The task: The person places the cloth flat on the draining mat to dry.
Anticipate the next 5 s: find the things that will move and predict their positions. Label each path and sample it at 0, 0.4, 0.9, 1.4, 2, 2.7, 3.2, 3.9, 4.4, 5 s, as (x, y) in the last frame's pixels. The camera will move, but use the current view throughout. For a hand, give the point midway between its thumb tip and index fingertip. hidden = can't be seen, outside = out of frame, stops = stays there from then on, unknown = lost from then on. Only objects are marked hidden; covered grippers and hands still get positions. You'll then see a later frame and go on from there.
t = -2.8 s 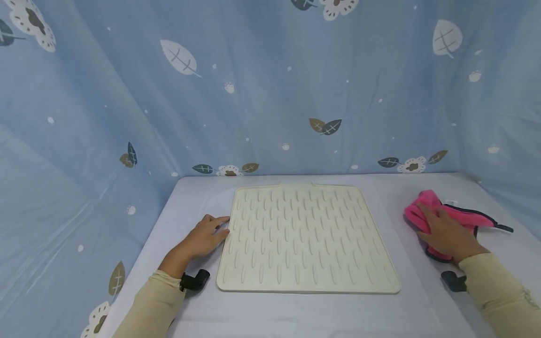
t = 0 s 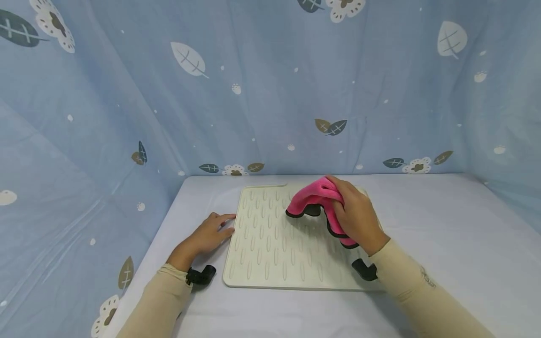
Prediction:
pink cloth with black trim: (325, 203) (318, 213) (320, 215) (326, 216) (327, 217) (326, 221) (312, 220) (311, 221) (312, 224) (312, 232)
left hand: (232, 223) (232, 223) (232, 224) (248, 221) (313, 237) (291, 218) (263, 218) (283, 238) (265, 229) (260, 233)
right hand: (329, 188) (324, 207) (329, 225) (345, 233) (348, 235) (351, 233) (345, 239) (345, 241) (353, 239) (356, 242)

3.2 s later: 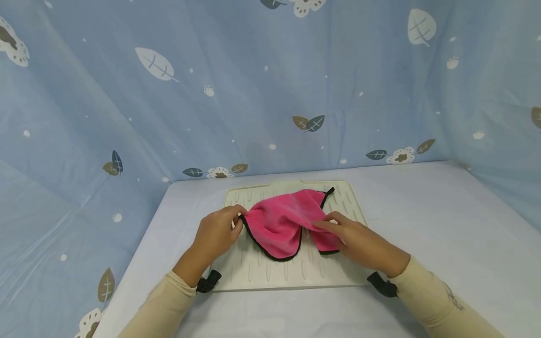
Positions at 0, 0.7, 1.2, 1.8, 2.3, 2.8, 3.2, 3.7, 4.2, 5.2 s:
pink cloth with black trim: (291, 219) (290, 220) (290, 222) (291, 231) (291, 234) (291, 231) (292, 227) (292, 227) (293, 231) (293, 239)
left hand: (241, 220) (262, 239) (242, 231) (239, 235) (259, 271) (254, 259) (249, 236) (249, 243) (247, 249) (254, 220)
right hand: (324, 236) (325, 238) (333, 235) (335, 239) (334, 257) (339, 253) (340, 247) (336, 254) (341, 256) (335, 272)

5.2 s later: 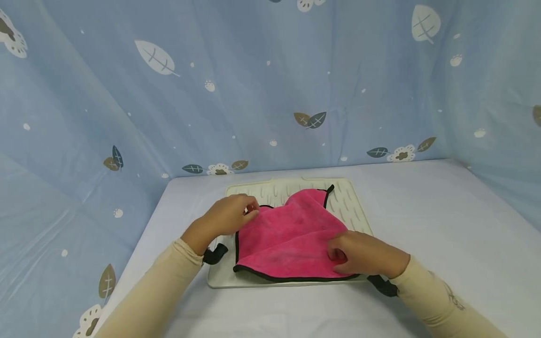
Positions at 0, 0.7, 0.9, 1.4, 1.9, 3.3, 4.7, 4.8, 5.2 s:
left hand: (255, 217) (268, 212) (264, 207) (251, 191) (245, 197) (240, 200) (247, 187) (247, 187) (255, 203)
right hand: (336, 269) (336, 269) (336, 269) (336, 269) (335, 270) (321, 195) (331, 178) (330, 180) (327, 206)

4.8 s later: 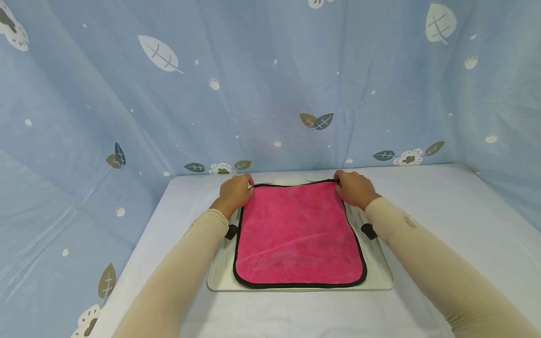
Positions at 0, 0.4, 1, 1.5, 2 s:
left hand: (250, 187) (258, 205) (268, 275) (263, 290) (258, 291)
right hand: (336, 183) (333, 210) (336, 272) (340, 286) (341, 288)

